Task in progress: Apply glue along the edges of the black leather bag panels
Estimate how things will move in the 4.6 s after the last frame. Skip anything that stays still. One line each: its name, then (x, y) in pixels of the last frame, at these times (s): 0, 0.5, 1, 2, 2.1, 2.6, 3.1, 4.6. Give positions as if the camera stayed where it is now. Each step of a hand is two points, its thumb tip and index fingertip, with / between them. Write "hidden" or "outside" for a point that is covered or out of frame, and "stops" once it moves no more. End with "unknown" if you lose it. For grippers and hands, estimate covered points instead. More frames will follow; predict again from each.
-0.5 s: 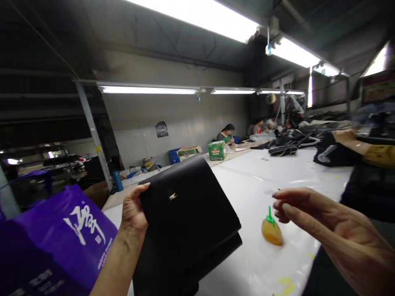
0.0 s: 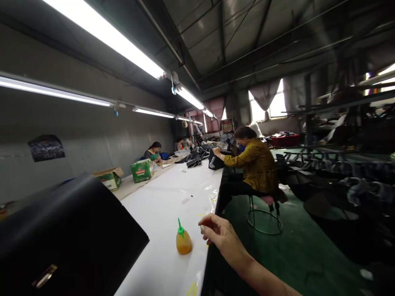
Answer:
amber glue bottle with green nozzle: (183, 241) (182, 241) (180, 238) (179, 259) (172, 263) (156, 272) (156, 276) (159, 273)
right hand: (201, 228)/(199, 228) (185, 254)/(185, 227) (178, 241)/(181, 230) (180, 259)/(182, 243) (173, 261)/(175, 246) (153, 279)/(160, 257) (153, 281)/(159, 262) (157, 277)/(163, 260)

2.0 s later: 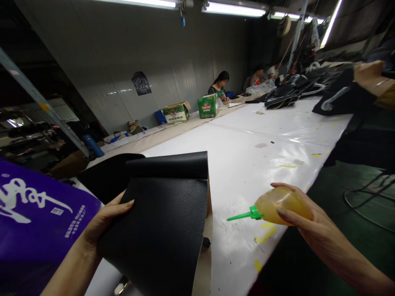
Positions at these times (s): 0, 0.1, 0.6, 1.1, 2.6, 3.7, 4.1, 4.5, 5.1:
black leather handbag: (157, 222) (161, 222) (165, 214) (165, 212) (164, 212) (164, 213) (164, 212) stops
amber glue bottle with green nozzle: (279, 206) (266, 205) (239, 200) (237, 202) (239, 200) (242, 215) (239, 210) (238, 214) (239, 205)
left hand: (138, 205)/(141, 186) (141, 203)/(144, 185) (149, 196)/(151, 182) (149, 196)/(150, 180) (148, 198)/(148, 184) (148, 201)/(148, 186) (148, 201)/(149, 185) (148, 201)/(149, 185) (148, 201)/(148, 188)
right hand: (278, 206)/(274, 188) (264, 202)/(262, 187) (234, 203)/(239, 187) (232, 203)/(236, 190) (235, 201)/(240, 190) (239, 214)/(241, 200) (237, 210)/(239, 197) (236, 211)/(237, 198) (236, 206)/(238, 194)

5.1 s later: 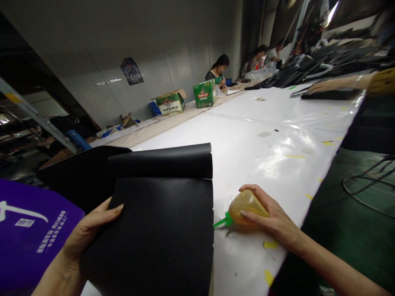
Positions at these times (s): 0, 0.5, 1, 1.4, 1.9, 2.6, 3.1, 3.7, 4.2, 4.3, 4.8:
black leather handbag: (152, 219) (152, 225) (152, 230) (150, 229) (147, 230) (147, 235) (148, 236) (149, 235) (148, 241) (148, 242) (151, 243)
amber glue bottle with green nozzle: (246, 209) (250, 219) (253, 227) (254, 225) (259, 235) (260, 242) (263, 247) (262, 245) (265, 246) (264, 247) (268, 255)
left hand: (129, 212)/(132, 192) (128, 216)/(130, 195) (122, 223)/(126, 199) (124, 219)/(127, 197) (120, 221)/(123, 201) (119, 226)/(123, 207) (119, 228)/(122, 208) (120, 226)/(123, 209) (116, 231)/(120, 212) stops
right hand: (243, 210)/(243, 193) (247, 219)/(248, 201) (250, 225)/(250, 205) (251, 225)/(251, 205) (255, 228)/(255, 212) (257, 241)/(258, 219) (258, 246)/(258, 221) (258, 242)/(257, 219) (262, 249)/(262, 222) (260, 250)/(261, 222) (263, 256)/(262, 227)

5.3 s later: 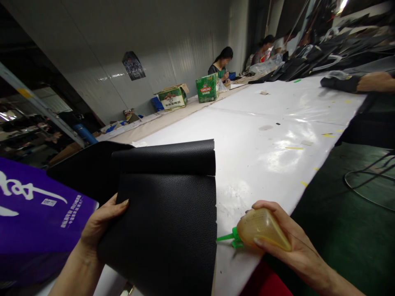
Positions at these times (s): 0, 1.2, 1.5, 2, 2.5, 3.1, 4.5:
amber glue bottle with green nozzle: (260, 231) (256, 221) (255, 222) (257, 222) (259, 238) (255, 235) (267, 205)
right hand: (256, 232)/(256, 209) (251, 223)/(254, 204) (253, 225)/(255, 204) (255, 224)/(257, 204) (255, 238)/(254, 215) (250, 237)/(250, 214) (267, 201)/(267, 190)

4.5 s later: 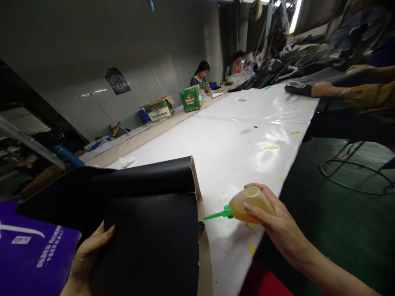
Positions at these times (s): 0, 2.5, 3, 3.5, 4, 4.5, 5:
black leather handbag: (147, 229) (162, 217) (158, 219) stops
amber glue bottle with green nozzle: (249, 206) hidden (244, 180) (238, 178) (239, 180) (240, 191) (236, 189)
left hand: (121, 228)/(120, 211) (123, 216)/(127, 209) (117, 221)/(122, 215) (114, 223)/(120, 219) (113, 224)/(122, 221) (112, 227)/(121, 223) (112, 229)/(119, 224)

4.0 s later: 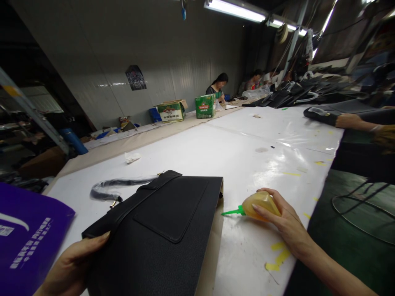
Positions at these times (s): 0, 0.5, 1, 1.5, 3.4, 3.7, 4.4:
black leather handbag: (157, 234) (158, 234) (157, 234) (156, 235) hidden hidden (157, 245)
amber glue bottle with green nozzle: (259, 206) (260, 221) (256, 218) (257, 208) (257, 235) (258, 244) (263, 254)
right hand: (256, 203)/(260, 193) (254, 213)/(256, 202) (253, 214)/(254, 201) (254, 205)/(258, 195) (254, 229)/(256, 213) (253, 231)/(254, 215) (259, 246)/(258, 224)

